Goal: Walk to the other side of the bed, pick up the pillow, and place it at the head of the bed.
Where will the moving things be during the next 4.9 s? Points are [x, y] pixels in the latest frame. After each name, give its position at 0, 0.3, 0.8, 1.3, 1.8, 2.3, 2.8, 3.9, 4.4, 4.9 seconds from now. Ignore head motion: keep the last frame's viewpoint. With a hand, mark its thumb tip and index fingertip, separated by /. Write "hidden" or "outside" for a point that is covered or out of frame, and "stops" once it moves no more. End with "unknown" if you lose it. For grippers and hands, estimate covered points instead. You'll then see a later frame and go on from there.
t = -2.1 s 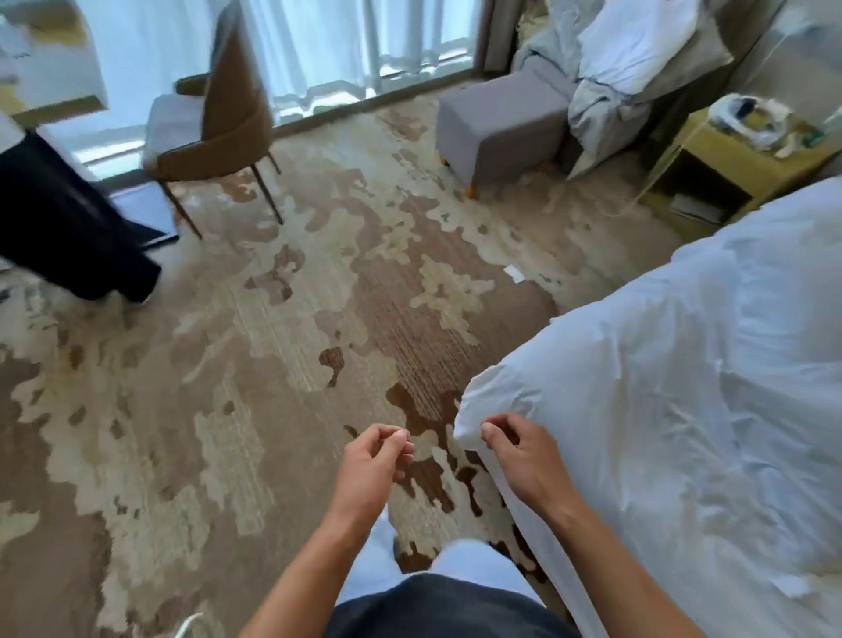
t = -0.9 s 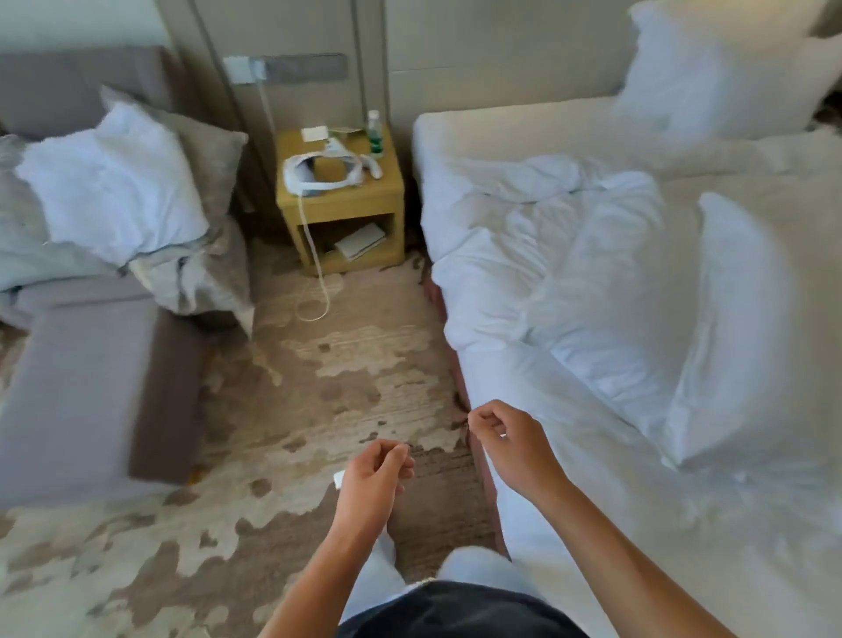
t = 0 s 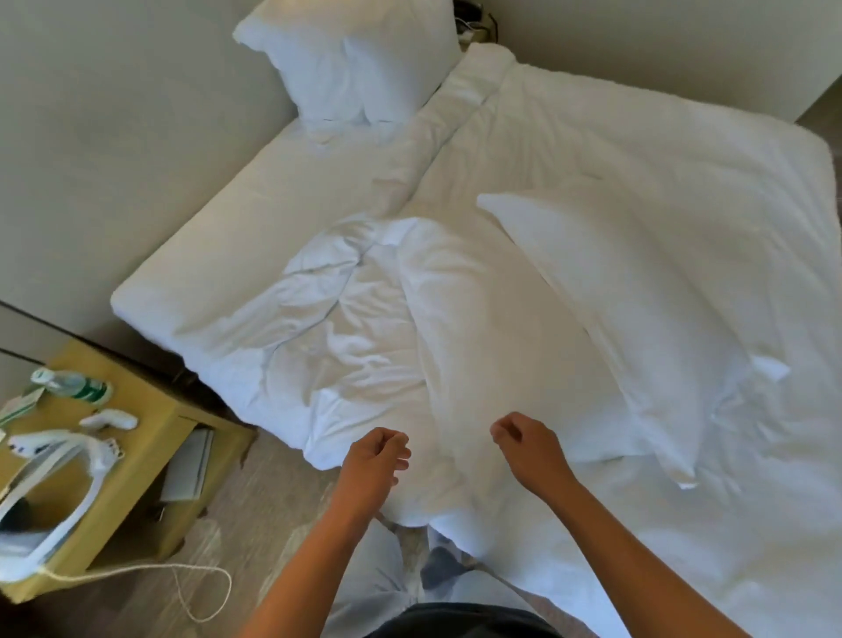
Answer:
large white pillow: [507, 353] [507, 353] [507, 353] [485, 348] [476, 342] [486, 338] [436, 293] [392, 297] [301, 278] [275, 316]
left hand: [400, 441]/[408, 445] [396, 343]/[400, 351] [509, 280]/[506, 270] [512, 337]/[522, 305] [478, 341]/[433, 332] [472, 342]/[452, 336] [427, 239]/[415, 225] [310, 243]/[312, 261] [199, 133]/[217, 145] [125, 219]/[144, 226]
right hand: [496, 431]/[495, 440] [471, 351]/[476, 350] [550, 333]/[576, 341] [549, 398]/[570, 437] [533, 393]/[555, 419] [518, 398]/[549, 414] [419, 330]/[466, 287] [398, 199]/[405, 194] [337, 124]/[352, 132] [255, 229]/[267, 225]

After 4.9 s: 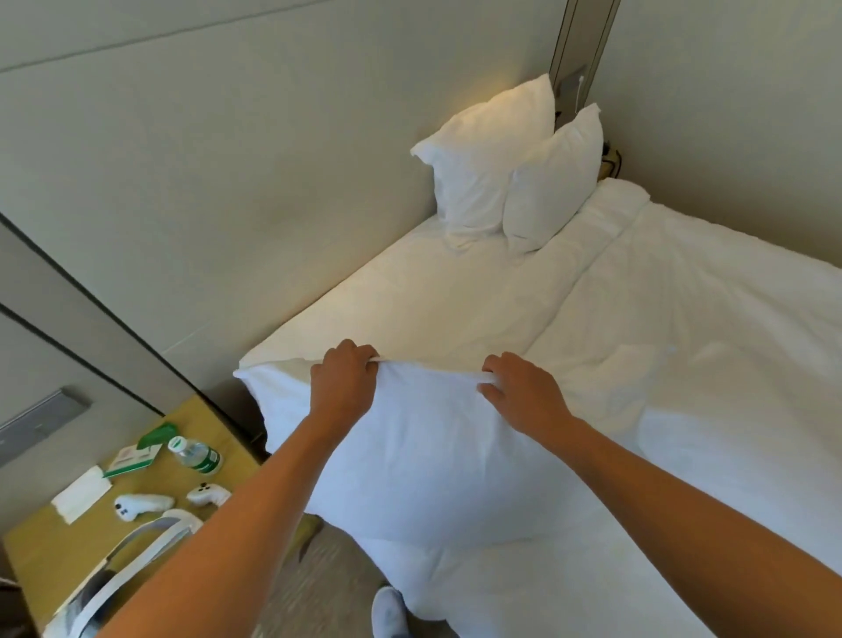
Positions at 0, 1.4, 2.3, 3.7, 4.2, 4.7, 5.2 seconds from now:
large white pillow: [441, 454] [454, 384] [366, 291] [378, 251] [335, 204] [365, 221] [367, 233]
left hand: [366, 356]/[373, 359] [378, 284]/[377, 294] [297, 239]/[303, 251] [307, 206]/[305, 219] [261, 156]/[260, 170] [309, 180]/[311, 196] [306, 194]/[308, 206]
right hand: [481, 384]/[489, 379] [537, 296]/[549, 305] [468, 243]/[477, 254] [445, 188]/[447, 196] [403, 118]/[408, 123] [437, 149]/[441, 157] [418, 159]/[421, 165]

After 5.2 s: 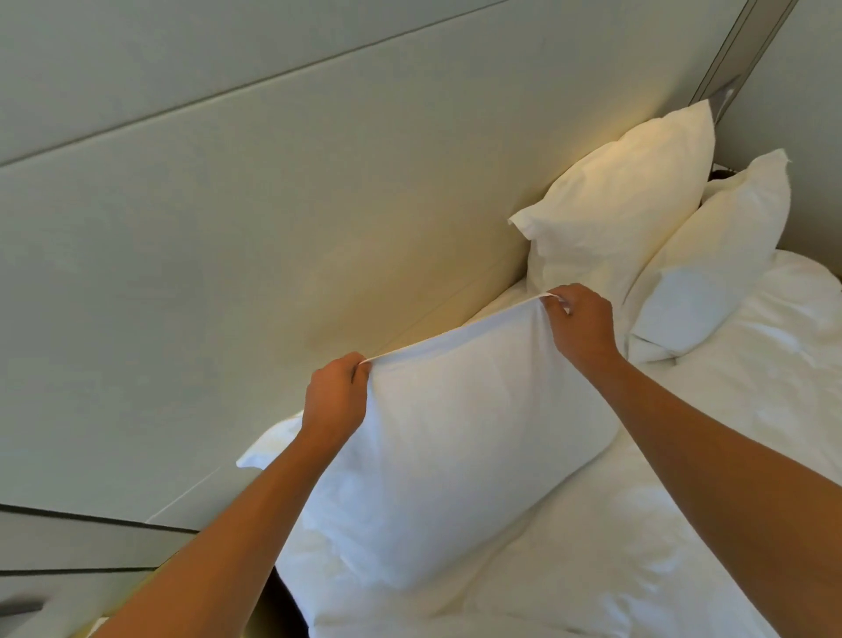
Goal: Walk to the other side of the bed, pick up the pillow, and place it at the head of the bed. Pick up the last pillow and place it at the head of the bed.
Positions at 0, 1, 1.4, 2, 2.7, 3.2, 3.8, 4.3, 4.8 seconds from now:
large white pillow: [454, 434] [421, 371] [415, 372] [418, 364] [414, 356] stops
left hand: [361, 361]/[362, 387] [313, 287]/[318, 309] [347, 336]/[334, 321] [382, 400]/[367, 367] outside/[755, 624] outside outside outside outside
right hand: [549, 296]/[549, 298] [483, 214]/[490, 218] [466, 290]/[477, 258] [429, 393]/[447, 356] outside outside outside outside outside

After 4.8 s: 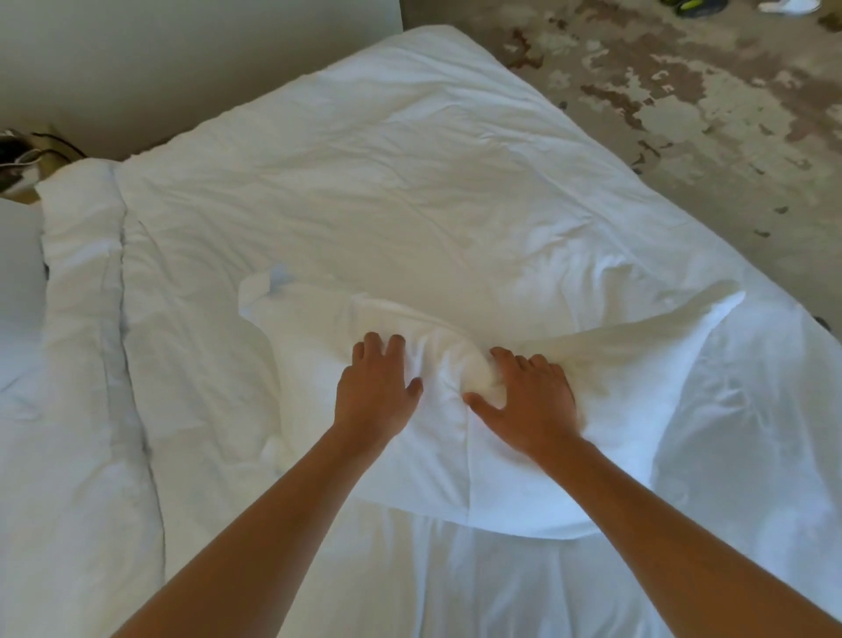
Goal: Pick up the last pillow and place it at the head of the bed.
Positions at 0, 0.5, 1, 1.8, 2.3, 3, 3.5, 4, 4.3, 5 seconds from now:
small white pillow: [474, 401] [472, 490] [460, 534] outside outside outside outside outside outside outside
left hand: [419, 379]/[400, 347] [379, 508]/[363, 459] [359, 556]/[340, 518] outside outside outside outside outside outside outside
right hand: [470, 395]/[497, 356] [486, 545]/[537, 478] [483, 576]/[528, 539] outside outside outside outside outside outside outside

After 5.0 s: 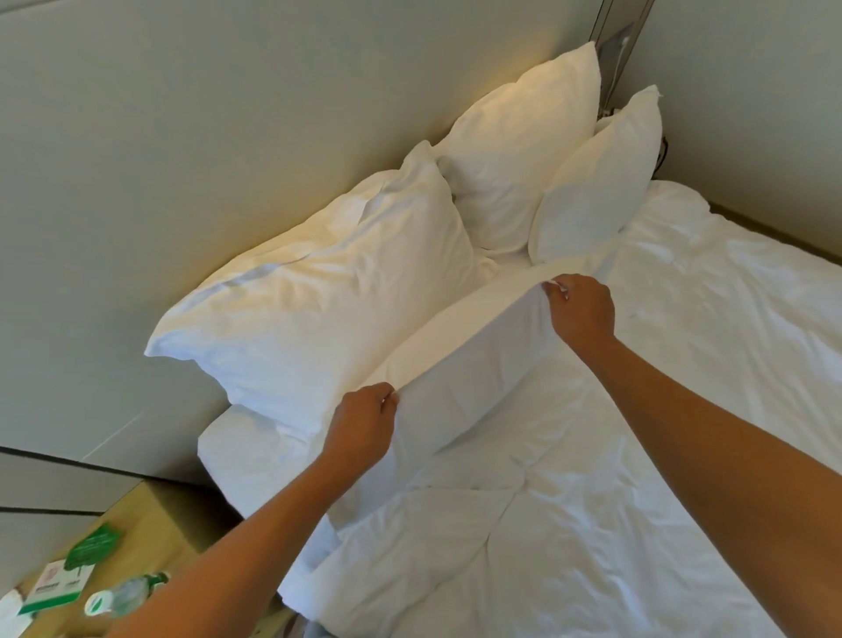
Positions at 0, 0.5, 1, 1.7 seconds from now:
small white pillow: [460, 375] [430, 375] [422, 356] [402, 329]
left hand: [389, 392]/[388, 416] [353, 351]/[356, 369] [370, 343]/[359, 323] [360, 382]/[361, 338]
right hand: [551, 282]/[554, 286] [499, 266]/[501, 282] [454, 355]/[488, 334] [388, 348]/[443, 341]

